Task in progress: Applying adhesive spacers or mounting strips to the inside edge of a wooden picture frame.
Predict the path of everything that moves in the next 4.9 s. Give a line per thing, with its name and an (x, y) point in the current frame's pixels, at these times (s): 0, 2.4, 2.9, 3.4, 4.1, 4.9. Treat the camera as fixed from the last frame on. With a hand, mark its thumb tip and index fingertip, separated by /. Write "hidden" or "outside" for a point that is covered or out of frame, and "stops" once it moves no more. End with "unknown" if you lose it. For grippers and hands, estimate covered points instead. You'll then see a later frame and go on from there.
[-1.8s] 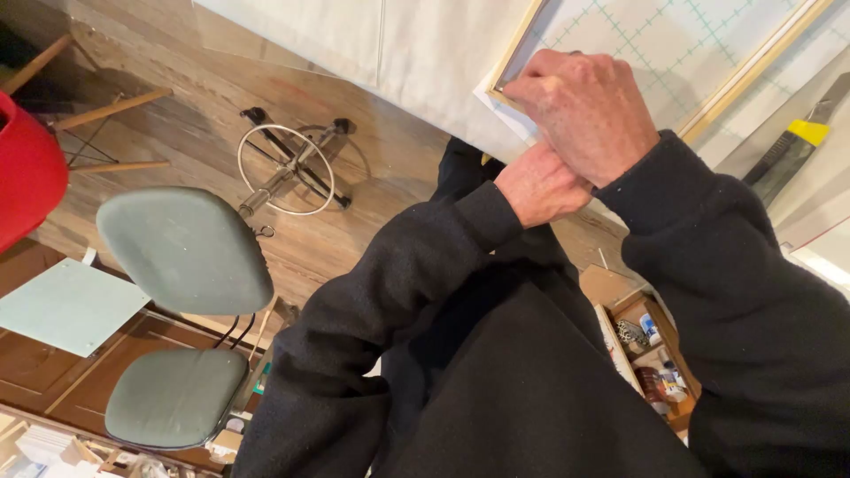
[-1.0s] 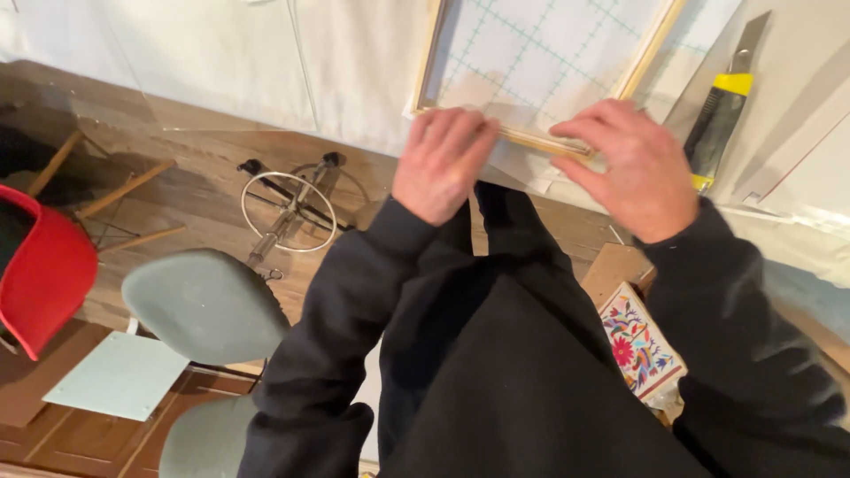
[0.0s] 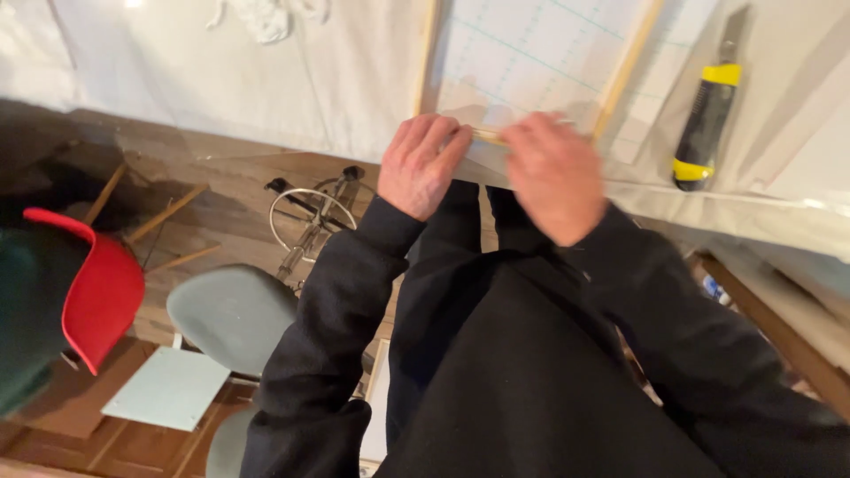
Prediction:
wooden picture frame: (538, 37) (509, 20) (516, 31) (523, 41) stops
shorter white spacer strip: (697, 194) (697, 194) (697, 194) (697, 194) (679, 214) (614, 78)
left hand: (455, 154)/(466, 128) outside unknown
right hand: (510, 158)/(504, 142) (566, 222)/(552, 188) (534, 224)/(510, 201) (573, 252)/(573, 231) (698, 224)/(702, 216) (619, 106)/(621, 93)

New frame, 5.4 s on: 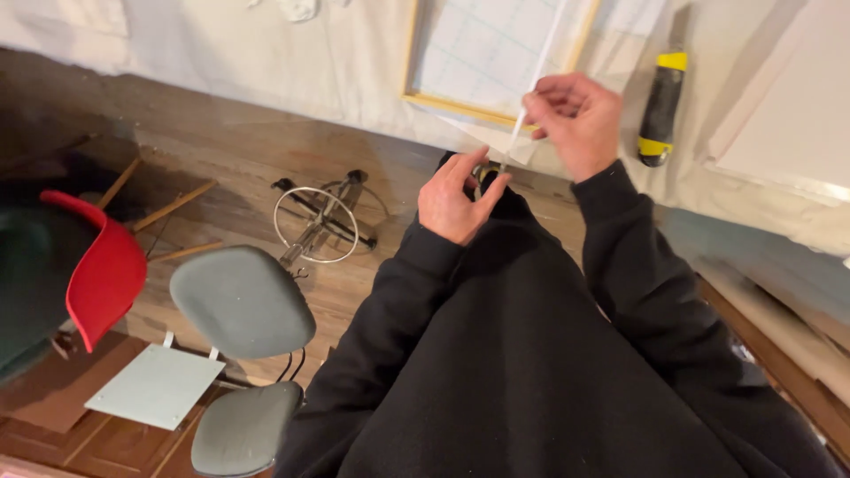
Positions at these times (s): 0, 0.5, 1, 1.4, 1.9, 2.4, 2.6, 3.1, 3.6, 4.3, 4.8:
shorter white spacer strip: (539, 66) (370, 56) (377, 61) outside stops
left hand: (504, 181)/(489, 153) (381, 98)/(375, 91) (381, 99)/(369, 85) (383, 242)/(377, 236) (364, 306)/(357, 301) (328, 337)/(321, 331) (332, 310)/(326, 303) (381, 243)/(373, 232) (424, 212)/(417, 198) (433, 208)/(425, 196) (434, 208)/(427, 196)
right hand: (531, 98)/(535, 90) (489, 159)/(493, 151) (514, 163)/(514, 153) (498, 153)/(502, 153) (425, 251)/(427, 248) (360, 202)/(360, 194) (389, 247)/(388, 243) outside outside outside outside

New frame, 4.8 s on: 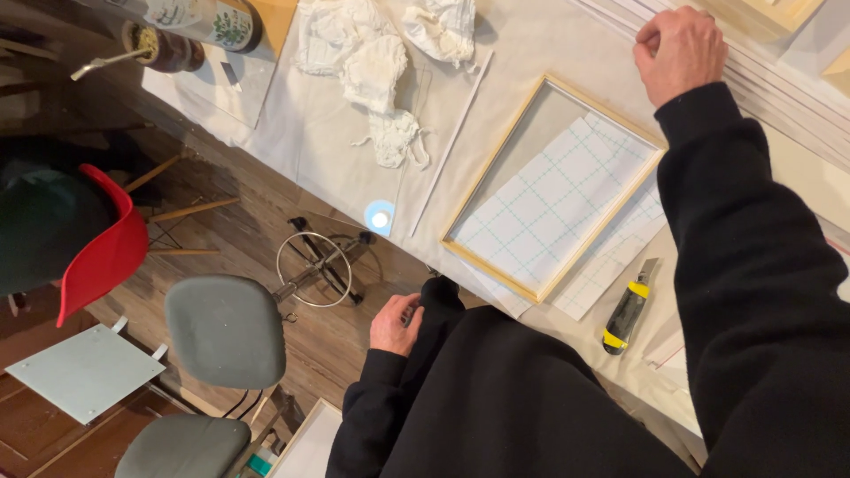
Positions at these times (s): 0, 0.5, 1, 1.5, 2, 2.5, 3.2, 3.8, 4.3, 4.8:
long white spacer strip: hidden hidden (559, 219) (587, 335) (558, 373) (506, 387) (699, 477) (500, 446) (606, 353) (591, 313)
left hand: (422, 309)/(419, 296) (424, 299)/(421, 284) (415, 186)/(422, 140) (426, 316)/(459, 310) (419, 365)/(440, 357) (302, 325)/(367, 294) (346, 235)/(404, 216) (432, 348)/(491, 348) (489, 328)/(527, 318) (481, 249)/(504, 243)
right hand: (646, 45)/(650, 47) (679, 36)/(674, 34) (725, 262)/(733, 257) (706, 372)/(716, 369) (662, 393)/(663, 389) (643, 434)/(652, 424) outside unknown

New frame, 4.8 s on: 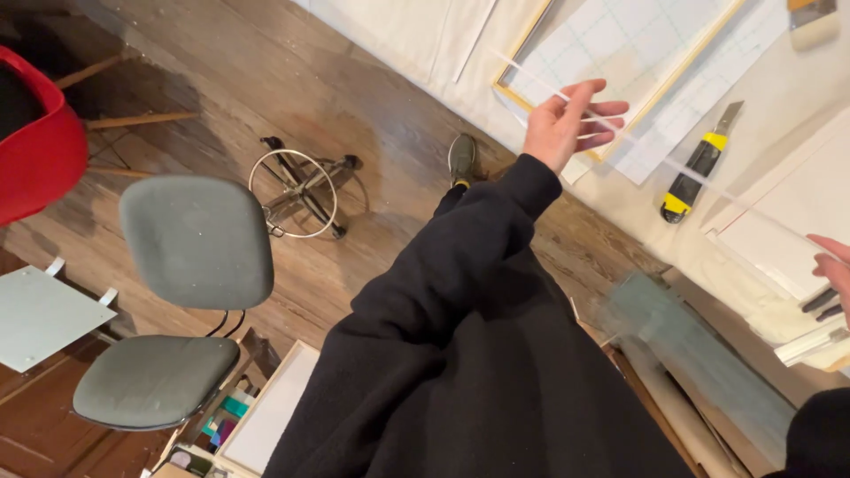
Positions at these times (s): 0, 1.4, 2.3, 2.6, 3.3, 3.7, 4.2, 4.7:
long white spacer strip: (691, 174) (650, 121) (652, 136) (653, 136) (647, 122) (649, 124) (643, 120) (622, 109)
left hand: (589, 79)/(610, 78) (582, 133)/(590, 107) (552, 106)/(577, 72) (555, 103)/(578, 73) (549, 100)/(569, 73) (549, 98)/(568, 68) (552, 94)/(571, 67) (552, 90)/(571, 62)
right hand: (819, 260)/(811, 245) (678, 150)/(680, 141) (664, 159)/(668, 146) (664, 159)/(666, 146) (663, 148)/(663, 140) (653, 155)/(656, 143) (646, 155)/(650, 140) (623, 139)/(627, 117)

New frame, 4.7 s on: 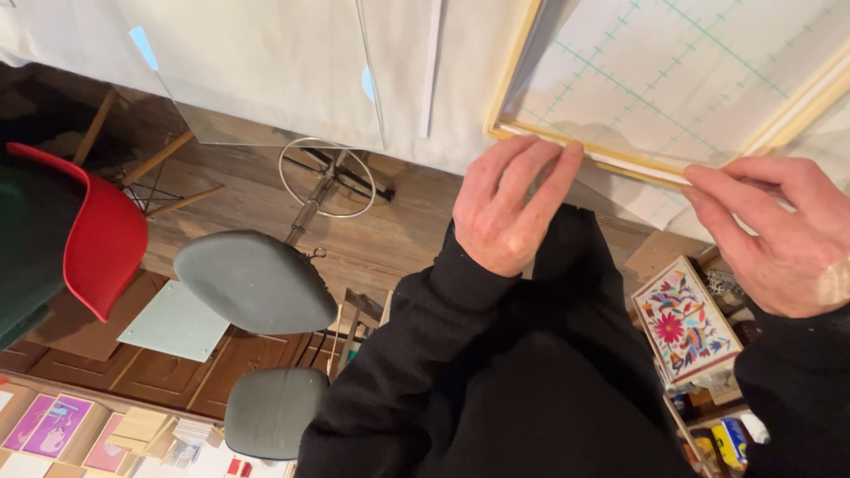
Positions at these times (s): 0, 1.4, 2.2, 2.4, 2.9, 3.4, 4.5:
long white spacer strip: (684, 181) (661, 173) (672, 170) (759, 195) (805, 208) (817, 202) (807, 220)
left hand: (553, 183)/(573, 144) (517, 154)/(477, 115) (526, 162)/(549, 118) (532, 166)/(563, 125) (555, 155)/(587, 132) (717, 194)/(767, 173) (696, 194)/(732, 187)
right hand: (697, 195)/(698, 171) (604, 172)/(596, 146) (602, 163)/(593, 140) (643, 186)/(649, 150) (779, 213)/(792, 195) (797, 208)/(827, 185) outside

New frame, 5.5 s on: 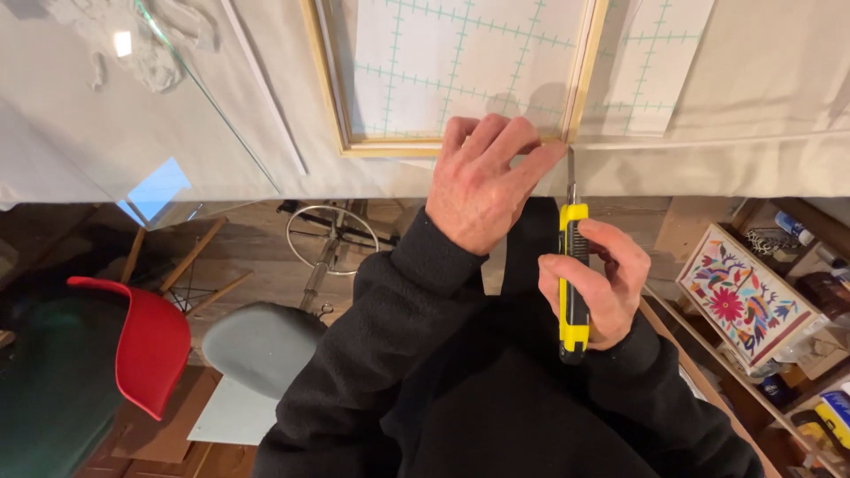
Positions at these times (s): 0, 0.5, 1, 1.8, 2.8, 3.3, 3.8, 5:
long white spacer strip: (618, 145) (619, 140) (615, 140) (618, 147) (583, 140) (580, 154) (588, 152) (583, 185)
yellow and black utility knife: (574, 263) (573, 254) (575, 252) (579, 256) (620, 186) (614, 199) (626, 196) (674, 316)
left hand: (533, 162)/(559, 141) (538, 165)/(560, 141) (537, 167)/(559, 141) (537, 159)/(551, 139) (353, 124)/(341, 118) (334, 121)/(314, 101) (332, 120)/(314, 96) (505, 213)/(523, 190)
right hand: (548, 255)/(554, 256) (548, 254)/(551, 250) (550, 248)/(555, 247) (556, 253)/(567, 252) (622, 168)/(607, 154) (616, 178)/(599, 166) (633, 177)/(615, 165) (731, 353)/(735, 319)

